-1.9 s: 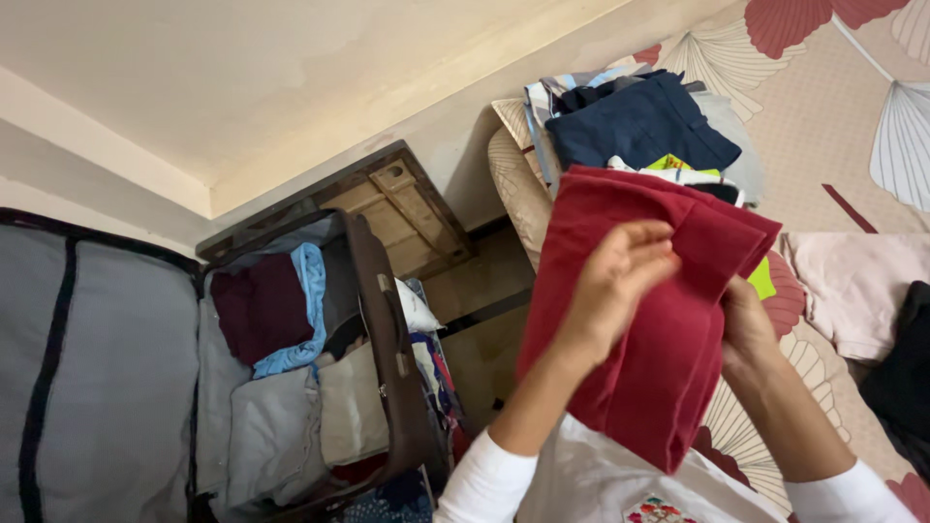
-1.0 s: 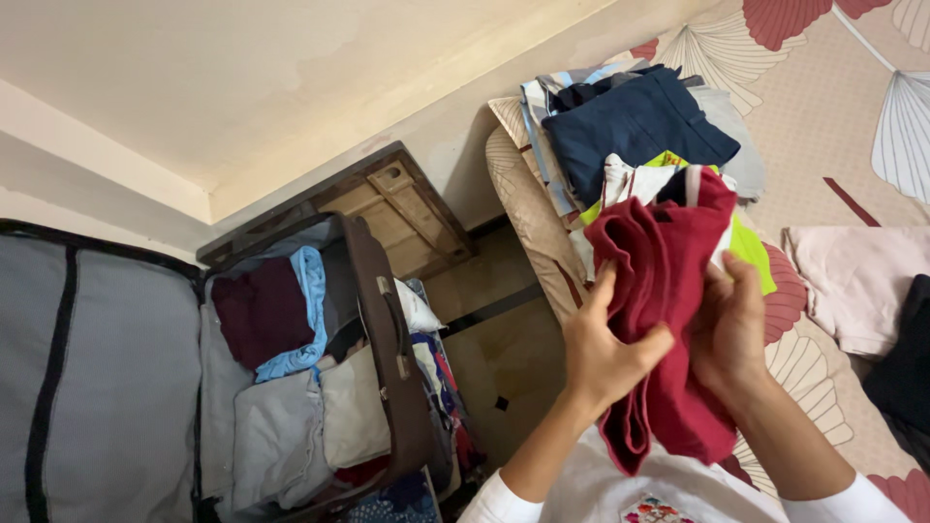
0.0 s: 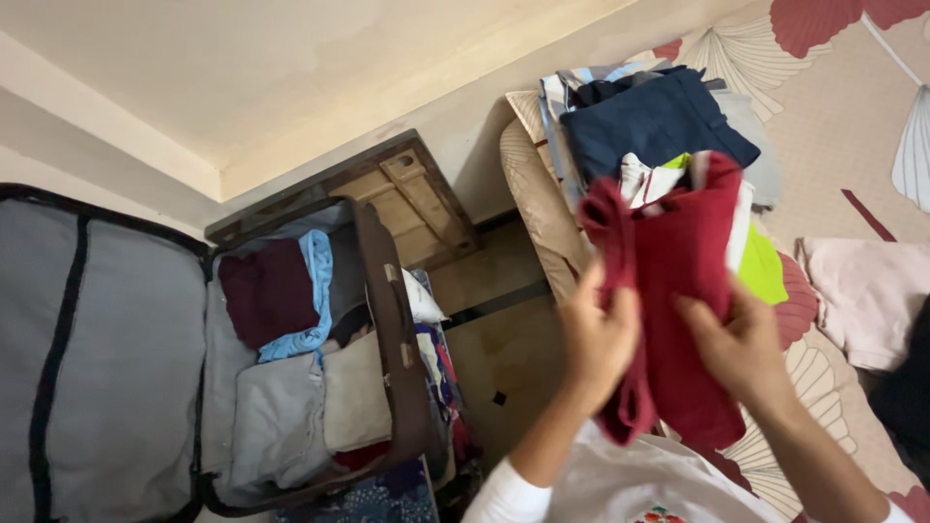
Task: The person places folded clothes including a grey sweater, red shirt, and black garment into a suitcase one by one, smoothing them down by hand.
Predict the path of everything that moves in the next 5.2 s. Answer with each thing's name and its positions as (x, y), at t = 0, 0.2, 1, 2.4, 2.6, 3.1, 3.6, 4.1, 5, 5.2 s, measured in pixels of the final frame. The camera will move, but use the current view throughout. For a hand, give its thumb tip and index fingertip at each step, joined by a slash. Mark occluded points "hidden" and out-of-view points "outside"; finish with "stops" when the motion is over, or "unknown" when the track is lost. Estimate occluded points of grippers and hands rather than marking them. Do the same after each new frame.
folded red shirt: (668, 291) (657, 285) (571, 318) (365, 377) (354, 365) (331, 279) (349, 272) (327, 264) (347, 263) (341, 256)
left hand: (622, 282)/(622, 245) (651, 284)/(603, 248) (572, 324)/(527, 279) (320, 395)/(309, 379) (318, 380)/(302, 368) (302, 298)/(281, 282) (342, 313)/(320, 302) (284, 322)/(289, 336) (280, 332)/(279, 342) (275, 328)/(269, 336)
right hand: (685, 300)/(685, 271) (665, 311)/(674, 264) (591, 320)/(589, 276) (379, 366)/(393, 325) (379, 358)/(391, 314) (357, 289)/(369, 247) (354, 306)/(350, 271) (322, 325)/(308, 293) (336, 284)/(337, 245) (341, 267)/(338, 236)

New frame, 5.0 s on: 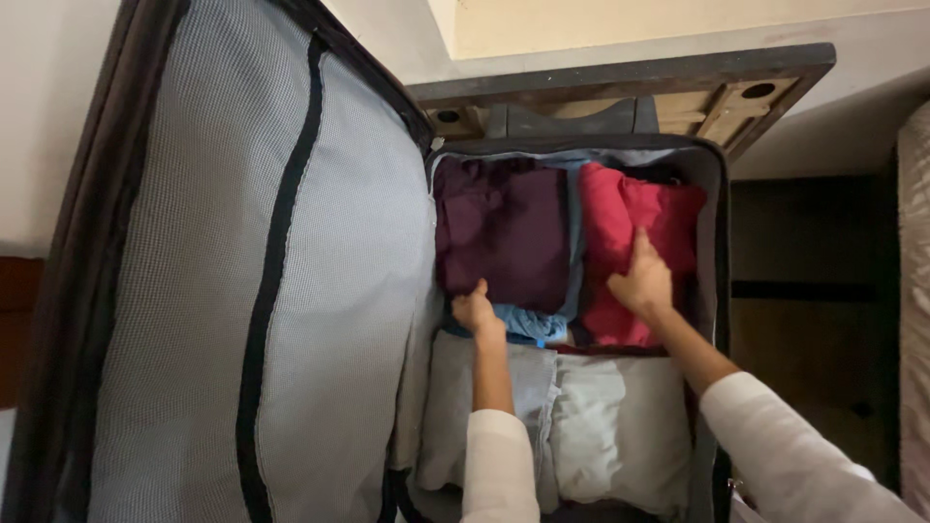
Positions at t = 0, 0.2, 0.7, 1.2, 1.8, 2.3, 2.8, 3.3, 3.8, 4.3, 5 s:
folded red shirt: (636, 250) (648, 245) (609, 316) (575, 359) (646, 248) (631, 252) (632, 249) (637, 252) (645, 226) stops
left hand: (484, 282)/(475, 291) (490, 283)/(475, 285) (557, 301)/(561, 279) (543, 383)/(562, 367) (598, 264)/(571, 229) (578, 273)/(575, 250) (617, 290)/(623, 232) (627, 303)/(610, 227) (615, 300)/(601, 236) (584, 303)/(585, 253) (636, 342)/(639, 300)
right hand: (616, 277)/(644, 223) (655, 270)/(671, 219) (607, 374)/(622, 309) (625, 350)/(676, 271) (661, 270)/(708, 236) (655, 268)/(700, 234) (642, 261)/(644, 205) (652, 287)/(651, 198) (645, 277)/(651, 204) (657, 270)/(653, 209) (647, 339)/(650, 289)

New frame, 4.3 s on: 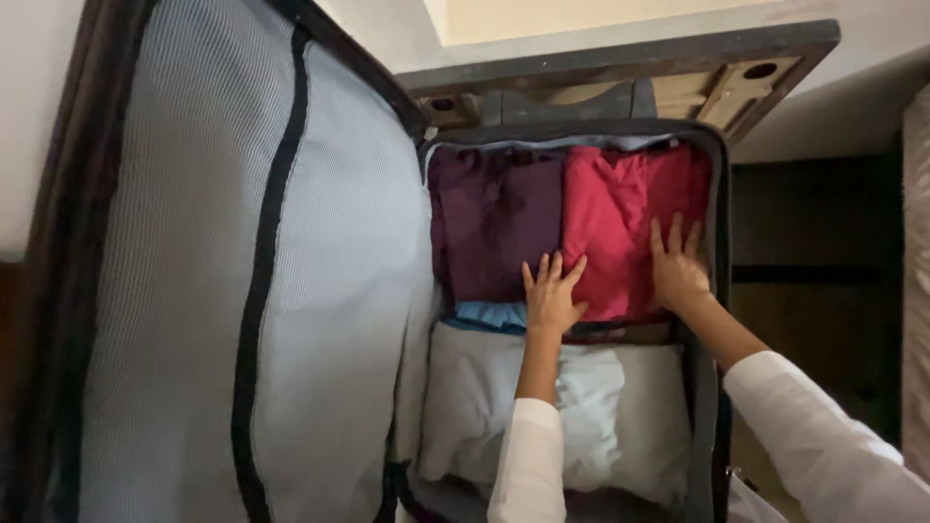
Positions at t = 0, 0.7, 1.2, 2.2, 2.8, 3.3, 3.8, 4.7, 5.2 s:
left hand: (585, 306)/(585, 255) (637, 348)/(639, 305) outside unknown
right hand: (661, 270)/(654, 208) (648, 345)/(650, 293) outside outside outside outside outside outside outside

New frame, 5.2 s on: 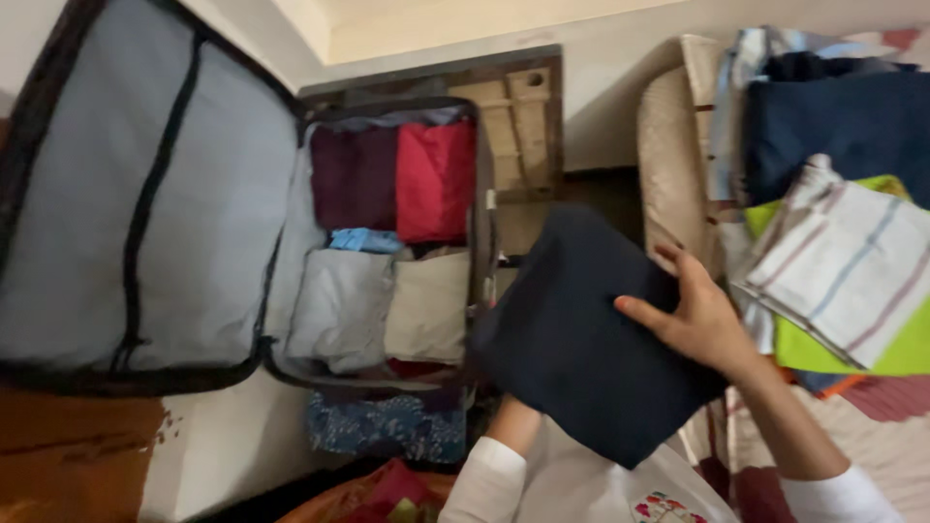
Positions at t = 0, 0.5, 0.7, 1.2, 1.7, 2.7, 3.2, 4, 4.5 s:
folded black garment: (599, 334) (446, 283) (403, 275) (312, 288) (319, 292) (331, 291) stops
left hand: (554, 275)/(590, 259) (387, 293)/(426, 282) (328, 304)/(372, 288) (282, 294)/(233, 288) (343, 312)/(296, 300) (340, 308)/(316, 255) (350, 303)/(318, 259) (488, 238)/(481, 208) (689, 341)/(702, 303)
right hand: (622, 302)/(663, 238) (471, 260)/(472, 243) (428, 254)/(433, 235) (355, 304)/(377, 282) (375, 323)/(387, 305) (373, 320)/(354, 299) (388, 324)/(367, 299) (465, 261)/(470, 213) (648, 342)/(705, 294)

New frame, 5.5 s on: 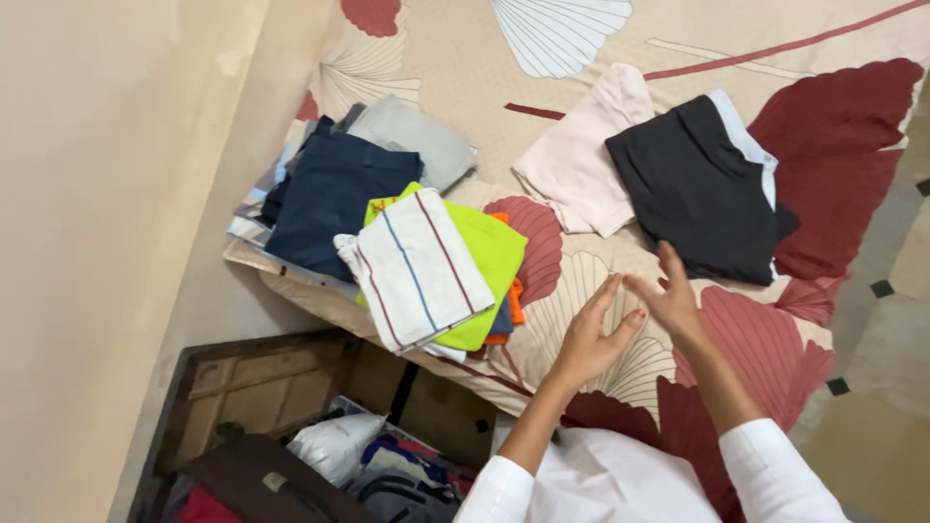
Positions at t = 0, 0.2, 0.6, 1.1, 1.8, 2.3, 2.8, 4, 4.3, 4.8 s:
dark grey sweater with white trim: (700, 189) (700, 189) (699, 179) (696, 160) (601, 230) (351, 514) outside outside outside outside
left hand: (640, 318)/(616, 276) (647, 320)/(619, 280) (600, 320)/(592, 306) (587, 324)/(581, 312) (535, 382)/(500, 333) (352, 498)/(340, 447) outside outside outside outside
right hand: (627, 283)/(658, 242) (710, 250)/(699, 255) (725, 234)/(716, 231) (742, 193)/(729, 182) (621, 238)/(611, 185) (401, 500)/(372, 454) outside outside outside outside

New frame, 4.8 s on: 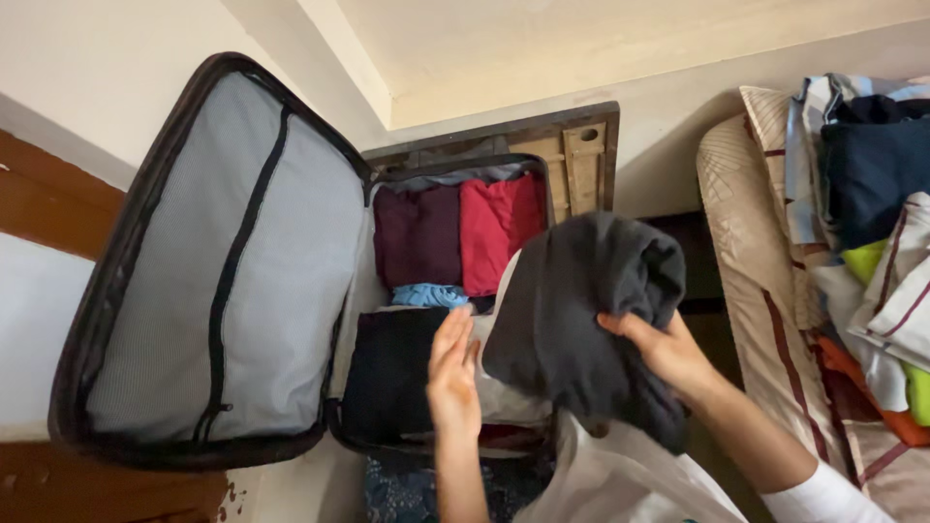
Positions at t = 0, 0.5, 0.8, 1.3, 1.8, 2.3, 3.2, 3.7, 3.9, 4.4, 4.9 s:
dark grey sweater with white trim: (589, 320) (541, 288) (578, 307) (563, 337) (474, 362) (534, 361) (549, 359) (551, 366) (552, 367) (549, 342) (575, 336)
left hand: (459, 347)/(457, 310) (514, 330)/(516, 294) (489, 359)/(488, 312) (530, 417)/(505, 365) (466, 364)/(448, 338) (532, 355)/(519, 328) (509, 347)/(525, 338) (546, 355)/(534, 339) (532, 360)/(522, 339) (501, 328)/(497, 314) (562, 325)/(550, 298)
right hand: (606, 317)/(614, 287) (608, 262)/(575, 255) (642, 243)/(611, 242) (647, 276)/(616, 274) (587, 334)/(598, 357) (518, 325)/(520, 309) (563, 356)/(547, 323) (557, 351)/(541, 338) (554, 351)/(542, 339) (564, 322)/(561, 307) (534, 329)/(541, 292)

